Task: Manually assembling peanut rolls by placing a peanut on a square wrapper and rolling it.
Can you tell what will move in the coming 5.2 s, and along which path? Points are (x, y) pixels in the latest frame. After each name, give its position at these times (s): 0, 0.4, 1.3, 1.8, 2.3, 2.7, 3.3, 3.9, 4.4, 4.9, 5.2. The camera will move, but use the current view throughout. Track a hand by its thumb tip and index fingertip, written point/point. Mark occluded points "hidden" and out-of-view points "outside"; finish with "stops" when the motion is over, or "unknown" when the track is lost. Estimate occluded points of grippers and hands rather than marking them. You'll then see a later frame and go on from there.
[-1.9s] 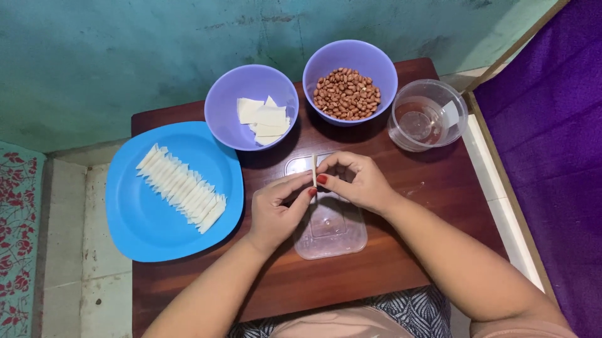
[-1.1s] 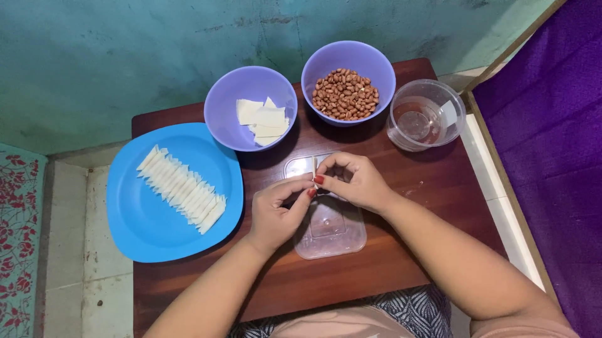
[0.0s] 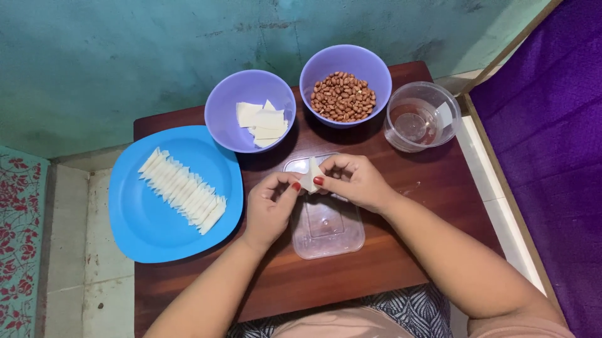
small stack of square wrappers: (316, 172) (315, 167) (285, 174) stops
thin white square wrapper: (307, 178) (296, 168) (288, 187) (313, 219) (318, 215) (314, 217) (317, 217) stops
left hand: (297, 184)/(297, 189) (284, 178)/(286, 183) (268, 181)/(267, 181) (303, 206)/(309, 203) (305, 213)/(310, 203) (291, 208)/(299, 205) (295, 224)/(299, 211) (296, 221)/(299, 211) (305, 221)/(303, 211) (305, 216)/(305, 208) (305, 215)/(303, 209)
right hand: (318, 181)/(318, 178) (321, 174)/(320, 170) (316, 165)/(312, 149) (329, 204)/(311, 181) (327, 208)/(321, 192) (326, 210)/(318, 200) (331, 210)/(321, 202) (329, 202)/(319, 195) (355, 88)/(350, 80) (327, 97)/(324, 93) (330, 94)/(329, 93)

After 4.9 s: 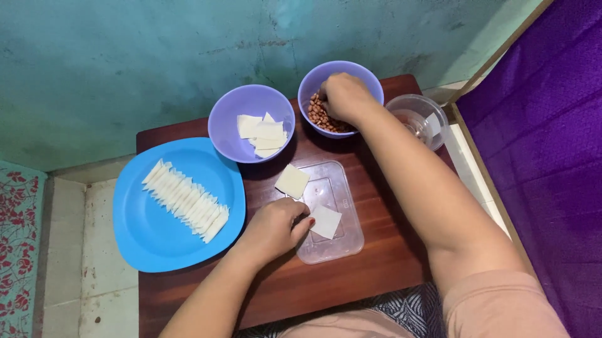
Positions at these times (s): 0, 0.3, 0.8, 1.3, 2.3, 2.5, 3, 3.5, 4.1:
left hand: (309, 221)/(308, 213) (309, 220)/(307, 214) (313, 231)/(314, 230) (320, 233)/(319, 233) (320, 231)/(316, 234) (321, 231)/(315, 235) (320, 228)/(317, 233) (320, 229)/(320, 229) (325, 231)/(324, 231)
right hand: (327, 105)/(324, 101) (330, 102)/(329, 102) (344, 214)/(331, 212) (334, 228)/(330, 230) (334, 235)/(330, 230) (333, 233)/(330, 229) (338, 229)/(328, 227) (332, 231)/(329, 229) (330, 226)/(332, 228)

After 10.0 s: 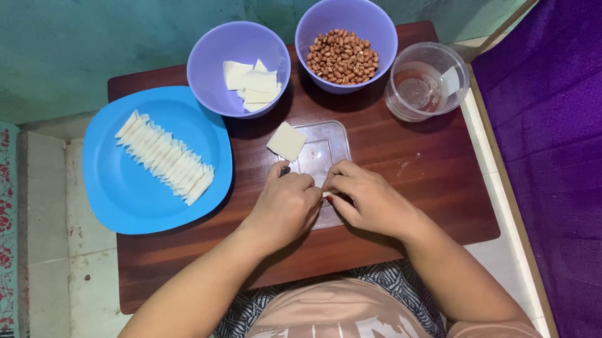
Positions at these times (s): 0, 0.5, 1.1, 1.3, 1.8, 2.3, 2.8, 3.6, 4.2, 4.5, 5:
thin white square wrapper: (325, 193) (324, 192) (325, 191) (323, 191) (325, 188) (325, 186) (325, 185) (319, 164) (312, 145) (310, 152) (316, 150)
left hand: (321, 196)/(317, 196) (318, 197)/(318, 192) (317, 196)/(317, 190) (316, 196)/(316, 190) (318, 193)/(316, 190) (317, 192)/(315, 189) (319, 192)/(316, 187) (307, 169)/(313, 171) (308, 159)/(310, 155) (308, 159)/(313, 162) (316, 165)/(310, 147)
right hand: (331, 198)/(330, 195) (329, 195)/(329, 194) (329, 199)/(331, 192) (328, 195)/(330, 192) (329, 195)/(328, 188) (329, 193)/(325, 183) (328, 192)/(323, 180) (327, 176)/(323, 133) (310, 152)/(308, 148) (311, 160)/(310, 153) (314, 156)/(311, 146)

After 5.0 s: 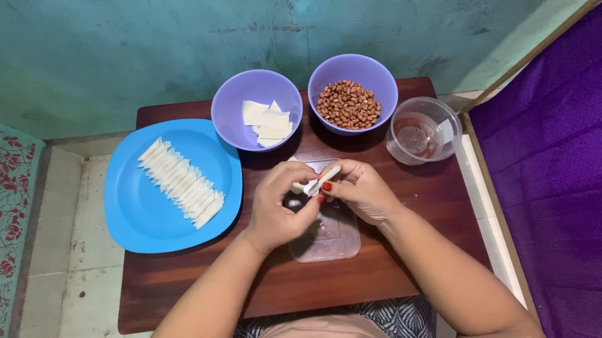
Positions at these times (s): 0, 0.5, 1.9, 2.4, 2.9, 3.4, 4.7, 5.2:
thin white square wrapper: (323, 180) (322, 180) (184, 205) (187, 201) (195, 197) (198, 193) hidden hidden
left hand: (322, 194)/(318, 177) (317, 186)/(321, 181) (185, 203)/(187, 202) (191, 200)/(192, 201) (190, 199)/(193, 200) (186, 198)/(191, 198) (297, 175)/(300, 160) (310, 187)/(303, 164)
right hand: (320, 185)/(317, 176) (321, 188)/(319, 176) (319, 188)/(313, 174) (318, 194)/(313, 182) (312, 198)/(309, 187) (311, 188)/(309, 186) (318, 177)/(314, 173) (320, 181)/(320, 159)

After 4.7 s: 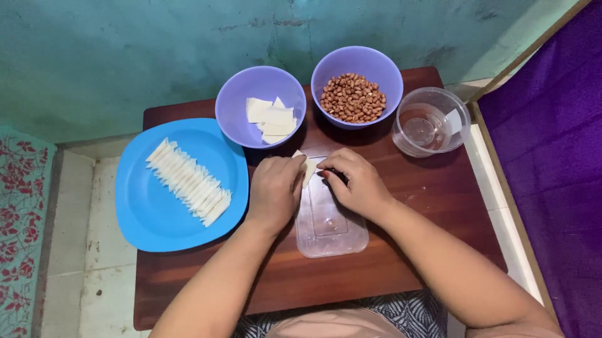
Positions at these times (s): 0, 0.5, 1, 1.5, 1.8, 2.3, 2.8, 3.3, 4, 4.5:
left hand: (303, 171)/(306, 157) (316, 183)/(308, 161) (315, 185)/(315, 174) (316, 182)/(314, 176) (319, 183)/(314, 179) (319, 183)/(316, 180) (318, 182)/(315, 179) (321, 185)/(316, 180) (307, 175)/(307, 175) (316, 182)/(317, 180)
right hand: (324, 172)/(320, 169) (326, 177)/(326, 155) (321, 178)/(321, 172) stops

